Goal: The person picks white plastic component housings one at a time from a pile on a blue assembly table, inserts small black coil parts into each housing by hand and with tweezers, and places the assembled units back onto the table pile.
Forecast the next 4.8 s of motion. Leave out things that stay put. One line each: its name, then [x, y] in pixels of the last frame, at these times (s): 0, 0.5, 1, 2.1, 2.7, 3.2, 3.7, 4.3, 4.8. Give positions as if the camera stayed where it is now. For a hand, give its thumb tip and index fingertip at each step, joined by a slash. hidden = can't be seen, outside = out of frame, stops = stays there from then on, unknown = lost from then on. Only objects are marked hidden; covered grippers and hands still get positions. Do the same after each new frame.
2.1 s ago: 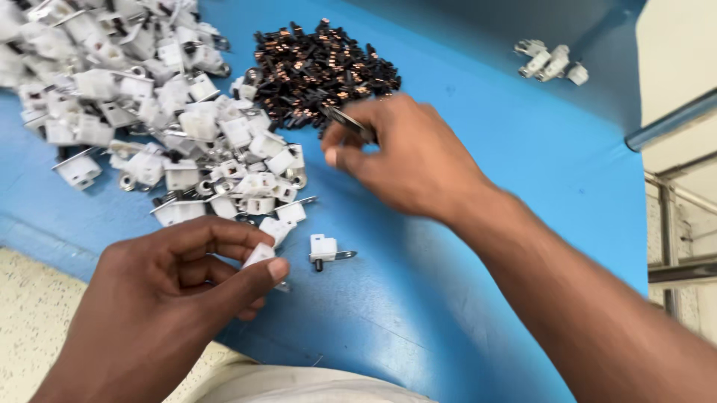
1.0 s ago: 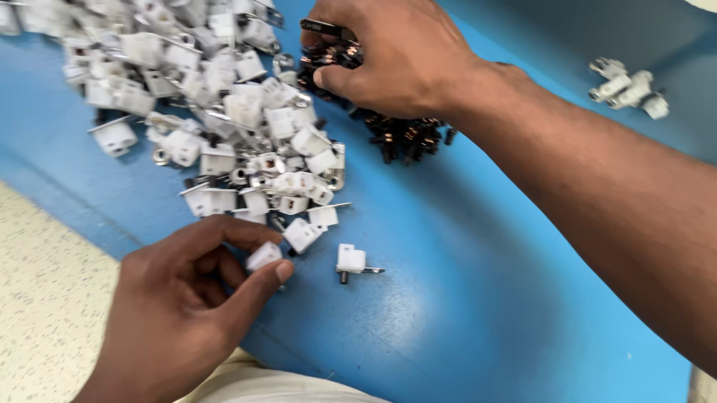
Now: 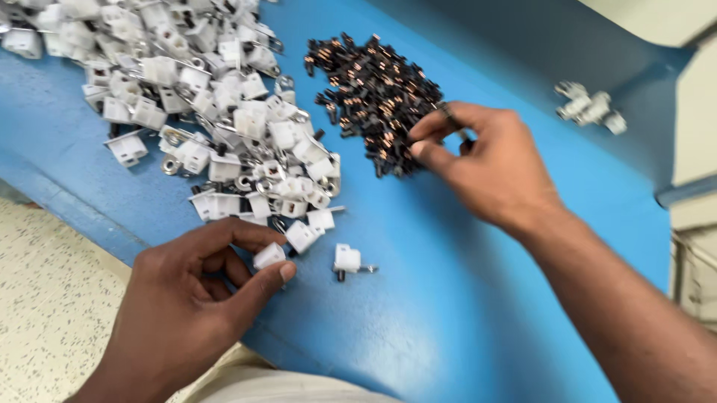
black tweezers: [454, 123] [384, 143] [421, 174] [597, 351] [586, 389] [677, 273] [663, 225] [611, 95] [521, 152]
white plastic housing: [270, 257] [275, 253] [267, 242] [417, 273] [464, 276] [500, 297] [474, 258] [273, 147] hidden
white plastic housing: [575, 107] [575, 107] [575, 107] [575, 107] [575, 107] [575, 107] [575, 107] [571, 111] [456, 171]
small black coil part: hidden hidden [406, 195] [465, 254] [470, 268] [509, 292] [487, 251] hidden hidden
left hand: [284, 272]/[273, 246] [296, 274]/[291, 241] [287, 269]/[283, 234] [417, 309]/[430, 293] [494, 326]/[491, 288] [538, 361]/[522, 315] [516, 309]/[490, 285] [294, 153]/[257, 147] [371, 175]/[362, 203]
right hand: [417, 150]/[417, 140] [379, 169]/[388, 157] [412, 211]/[412, 192] [474, 296]/[492, 275] [589, 303]/[564, 299] outside/[667, 232] outside/[665, 175] [569, 105]/[580, 106] [481, 195]/[479, 168]

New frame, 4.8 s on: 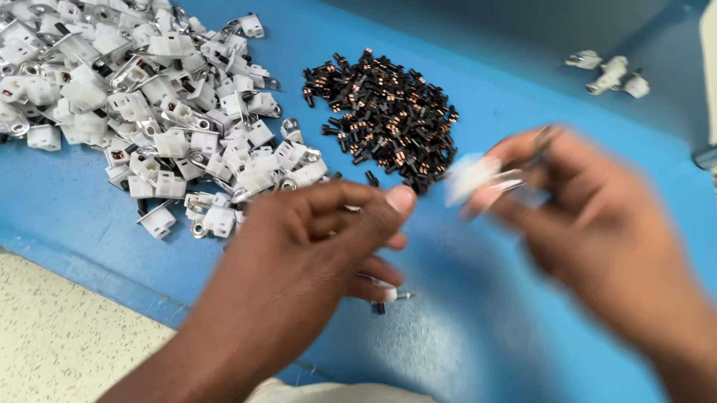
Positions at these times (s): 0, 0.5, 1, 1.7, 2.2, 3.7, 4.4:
black tweezers: [540, 151] [429, 170] [547, 239] [580, 273] [674, 226] [641, 63] [385, 161]
white plastic housing: [475, 179] [326, 314] [365, 278] [429, 284] [479, 309] hidden hidden
white plastic housing: [605, 82] [605, 82] [605, 82] [605, 82] [605, 82] [605, 95] [290, 263]
small black coil part: [392, 195] [392, 195] [446, 222] [439, 276] [482, 292] hidden hidden
left hand: [393, 211]/[387, 231] [385, 320]/[354, 302] [409, 297]/[395, 249] [463, 308]/[425, 294] [534, 353]/[491, 304] [274, 133]/[248, 126] [304, 276]/[303, 260]
right hand: [505, 201]/[498, 172] [413, 202]/[417, 180] [457, 233]/[468, 237] [485, 302]/[499, 257] outside [588, 84]/[594, 85] [391, 184]/[373, 161]

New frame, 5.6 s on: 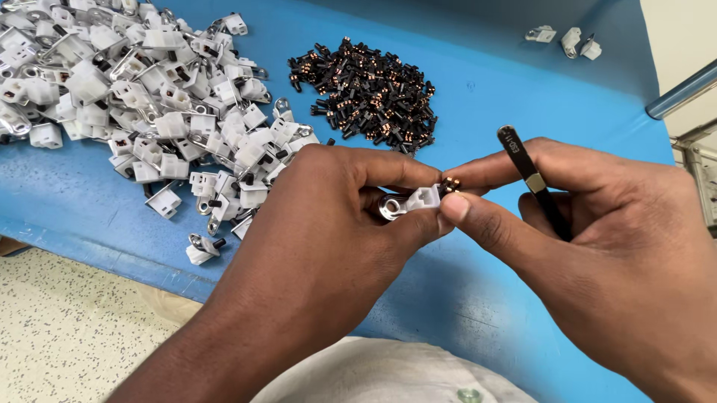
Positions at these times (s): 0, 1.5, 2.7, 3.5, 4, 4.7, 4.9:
black tweezers: [538, 187] [599, 115] hidden [407, 125] [406, 140] [530, 165] [524, 172]
white plastic housing: [418, 201] [446, 199] hidden hidden hidden hidden hidden
white plastic housing: [571, 41] [571, 41] [568, 43] [377, 238] [376, 219] [425, 223] [423, 223]
left hand: [454, 211]/[440, 194] [480, 214]/[470, 193] [326, 116]/[320, 92] [397, 276]/[383, 237] [401, 253]/[387, 225] [441, 256]/[432, 229] [438, 260]/[433, 222]
right hand: [472, 208]/[465, 179] [562, 89]/[537, 108] [532, 50]/[530, 49] [396, 161]/[411, 154] [396, 177]/[406, 167] [465, 214]/[453, 193] [466, 217]/[451, 199]

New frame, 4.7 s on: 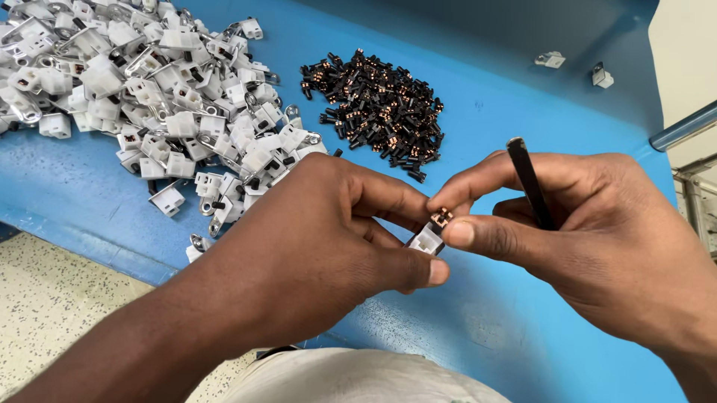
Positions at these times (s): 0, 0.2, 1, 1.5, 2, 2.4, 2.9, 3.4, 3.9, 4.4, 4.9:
black tweezers: [533, 190] [528, 197] [587, 130] [597, 129] [603, 148] [600, 145] [561, 43] [465, 218] [472, 167] [474, 215] [576, 132]
white plastic housing: [427, 241] [425, 240] [433, 232] [448, 232] [451, 230] [388, 198] [240, 122] hidden hidden hidden hidden
white plastic housing: [550, 59] [550, 59] [550, 59] [550, 59] [550, 59] [550, 59] [548, 61] [412, 243] [363, 232] [387, 242] [411, 233]
small black coil part: [441, 218] [436, 224] [441, 220] [455, 224] [457, 221] hidden hidden hidden hidden hidden hidden
small black coil part: [417, 176] [417, 176] [417, 176] [417, 176] [417, 176] [417, 176] [417, 176] [417, 176] [423, 171] [423, 194] [423, 229]
left hand: [442, 276]/[433, 247] [439, 280]/[435, 240] [453, 273]/[449, 236] [470, 273]/[458, 228] [478, 269]/[467, 223] [415, 222]/[414, 186] [244, 126]/[251, 103] [432, 223]/[431, 239] [381, 250]/[378, 234] [403, 263]/[419, 240] [427, 257]/[419, 242]
right hand: [467, 234]/[455, 211] [467, 237]/[453, 218] [613, 117]/[577, 123] [570, 122]/[554, 125] [560, 122]/[562, 132] [625, 121]/[618, 128] [531, 57]/[542, 54] [415, 270]/[413, 228] [423, 183]/[436, 192] [421, 252]/[446, 266] [589, 121]/[575, 123]

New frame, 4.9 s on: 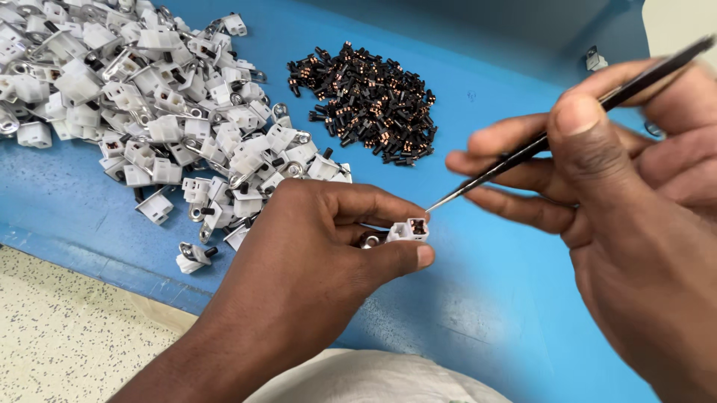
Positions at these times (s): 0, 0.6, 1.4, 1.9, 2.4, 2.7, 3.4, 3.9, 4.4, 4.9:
black tweezers: [571, 123] [565, 145] [558, 152] [588, 120] [516, 151] [470, 171] [305, 84] [577, 204] [613, 193] [572, 189]
white plastic housing: [406, 233] [406, 224] [424, 217] [359, 167] [255, 138] hidden hidden hidden hidden hidden
white plastic housing: [595, 60] [595, 60] [595, 60] [595, 60] [472, 145] [404, 191] [277, 211] [403, 219] [449, 183] [444, 185]
small black coil part: [418, 227] [422, 220] [438, 214] hidden hidden hidden hidden hidden hidden hidden
small black coil part: hidden hidden hidden hidden hidden hidden hidden [478, 189] [494, 163] [468, 173]
left hand: [422, 256]/[415, 240] [426, 244]/[412, 223] [446, 240]/[437, 216] [369, 183]/[370, 158] [254, 153]/[267, 122] [372, 207]/[370, 167] [301, 228]/[288, 216] [419, 237]/[411, 201] [466, 194]/[447, 182] [461, 201]/[451, 176]
right hand: [585, 112]/[570, 113] [512, 137]/[546, 128] [509, 142]/[545, 133] [609, 107]/[605, 108] [562, 80]/[560, 72] [429, 209]/[433, 203] [322, 118]/[319, 106] [499, 187]/[497, 182] [482, 178]/[501, 176] [483, 202]/[496, 181]

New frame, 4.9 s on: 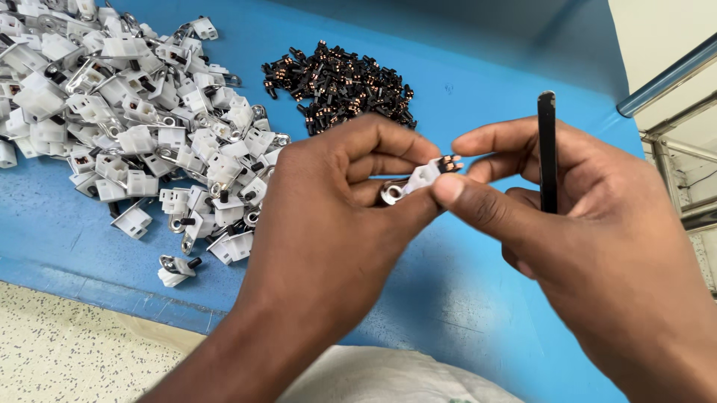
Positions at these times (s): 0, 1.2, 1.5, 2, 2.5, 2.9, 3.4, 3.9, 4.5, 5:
black tweezers: [548, 174] [594, 117] [591, 100] [526, 164] [493, 207] [518, 227] hidden hidden hidden hidden
white plastic housing: [423, 178] [436, 194] [442, 201] [350, 181] [151, 75] hidden hidden hidden hidden hidden
small black coil part: [448, 165] [450, 190] [459, 196] hidden hidden hidden hidden hidden hidden hidden
handful of white plastic housings: [227, 193] [227, 193] [227, 193] [227, 193] [227, 193] [227, 193] [181, 205] [215, 186] [249, 188] [252, 172]
left hand: [442, 193]/[431, 169] [454, 217]/[439, 166] [465, 225]/[452, 167] [370, 196]/[370, 169] [182, 84]/[162, 55] [235, 299]/[158, 208] [260, 265]/[213, 166] [292, 239]/[225, 150] [287, 234]/[227, 136] [308, 223]/[263, 124]
right hand: [465, 192]/[476, 171] [695, 47]/[614, 55] [608, 77]/[538, 108] [512, 162]/[512, 170] [476, 209]/[482, 189] [333, 292]/[357, 148] [302, 253]/[326, 179] [298, 224]/[315, 154] [287, 213]/[287, 144] [317, 180]/[301, 133]

